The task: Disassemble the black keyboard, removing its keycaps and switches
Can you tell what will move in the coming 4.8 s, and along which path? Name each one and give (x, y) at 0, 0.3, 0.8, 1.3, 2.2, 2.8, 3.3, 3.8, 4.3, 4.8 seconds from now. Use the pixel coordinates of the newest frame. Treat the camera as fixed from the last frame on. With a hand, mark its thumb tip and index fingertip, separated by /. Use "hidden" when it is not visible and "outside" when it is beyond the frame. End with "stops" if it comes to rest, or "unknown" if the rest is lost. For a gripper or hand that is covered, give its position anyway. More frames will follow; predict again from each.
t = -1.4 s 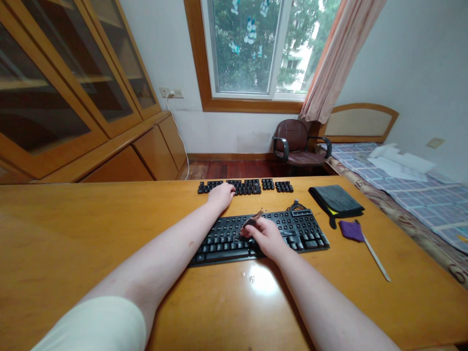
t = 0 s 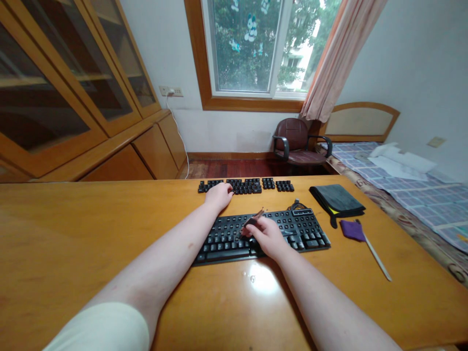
wire keycap puller with black handle: (252, 221) (252, 222) (253, 221) (253, 221) (247, 223) (235, 231) (244, 219) (241, 220) (237, 224) (237, 224)
left hand: (233, 193)/(232, 191) (233, 191)/(232, 190) (232, 192)/(233, 191) (232, 187)/(232, 185) (233, 245)/(233, 234) (232, 242)/(231, 240) (230, 236)/(234, 228) (229, 240)/(231, 223) stops
right hand: (246, 226)/(245, 229) (246, 226)/(245, 230) (246, 225)/(245, 229) (247, 225)/(245, 229) (242, 227)/(242, 231) (233, 237)/(233, 240) (239, 222)/(237, 229) (236, 224)/(233, 227) (234, 226)/(225, 230) (235, 228)/(228, 230)

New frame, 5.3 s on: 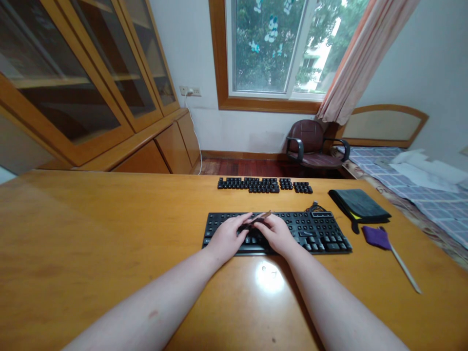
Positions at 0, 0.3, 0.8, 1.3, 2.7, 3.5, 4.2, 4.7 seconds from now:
wire keycap puller with black handle: (258, 219) (260, 218) (261, 216) (260, 220) (268, 213) stops
left hand: (246, 230)/(252, 214) (247, 231)/(251, 213) (247, 232)/(252, 213) (248, 231)/(252, 224) (248, 226)/(253, 223) (245, 225)/(250, 218) (244, 216)/(247, 213) (243, 196)/(242, 195)
right hand: (256, 224)/(249, 223) (256, 222)/(254, 228) (257, 220)/(256, 226) (257, 224)/(252, 227) (264, 216)/(258, 221) stops

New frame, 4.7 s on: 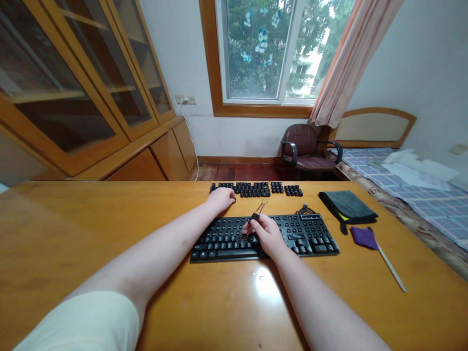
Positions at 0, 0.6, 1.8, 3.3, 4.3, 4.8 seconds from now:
wire keycap puller with black handle: (254, 217) (254, 217) (254, 218) (246, 222) stops
left hand: (234, 201)/(234, 200) (237, 194)/(237, 194) (238, 194)/(237, 194) (233, 245)/(235, 233) (236, 239)/(239, 234) (233, 246)/(235, 238)
right hand: (250, 219)/(248, 224) (250, 220)/(248, 226) (250, 220)/(248, 226) (244, 228)/(242, 227) (245, 227)/(243, 234) (244, 228)/(242, 233)

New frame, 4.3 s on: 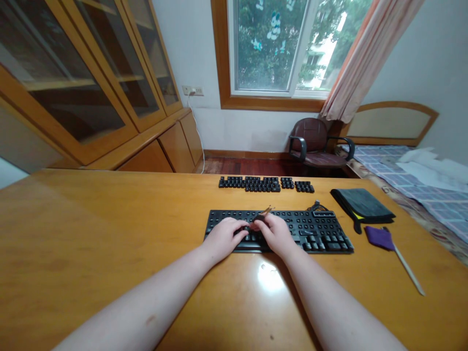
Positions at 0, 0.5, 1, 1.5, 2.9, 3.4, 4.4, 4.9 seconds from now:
wire keycap puller with black handle: (260, 218) (260, 217) (262, 226) (262, 229) (263, 225) (262, 225) (259, 220) (256, 217)
black keycap: hidden (247, 235) (244, 235) (239, 231) (243, 189) stops
left hand: (247, 232)/(250, 227) (244, 239)/(246, 231) (240, 242)/(245, 233) (240, 234)/(239, 230) (241, 189)/(240, 189) (243, 190)/(242, 189) (238, 194)/(239, 194) (240, 234)/(241, 225)
right hand: (256, 221)/(254, 227) (256, 222)/(253, 226) (254, 232)/(249, 232) (252, 232)/(248, 232) (253, 231)/(249, 229) (253, 231)/(249, 228) (254, 225)/(251, 226) (256, 219)/(254, 227)

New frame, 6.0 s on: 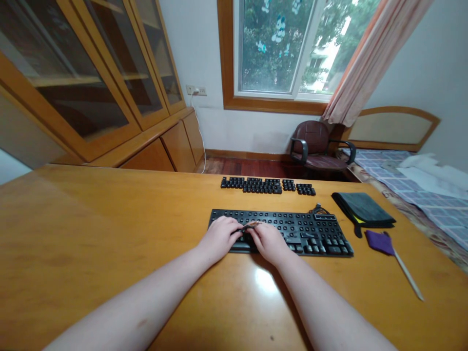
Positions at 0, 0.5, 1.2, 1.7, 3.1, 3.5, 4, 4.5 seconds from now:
wire keycap puller with black handle: (249, 226) (255, 222) (256, 225) (257, 225) (255, 230) (254, 230) (255, 228) (265, 224)
black keycap: hidden hidden (240, 228) (238, 237) (239, 192) stops
left hand: (240, 233)/(243, 231) (242, 232)/(245, 227) (240, 233)/(243, 225) (236, 235)/(242, 235) (237, 193)/(238, 191) (240, 191)/(241, 190) (241, 189)/(242, 186) (230, 231)/(233, 225)
right hand: (249, 230)/(243, 230) (255, 224)/(249, 229) (253, 228)/(244, 229) (254, 228)/(246, 234) (252, 233)/(245, 240) (252, 233)/(247, 241) (252, 233)/(247, 242) (262, 227)/(256, 225)

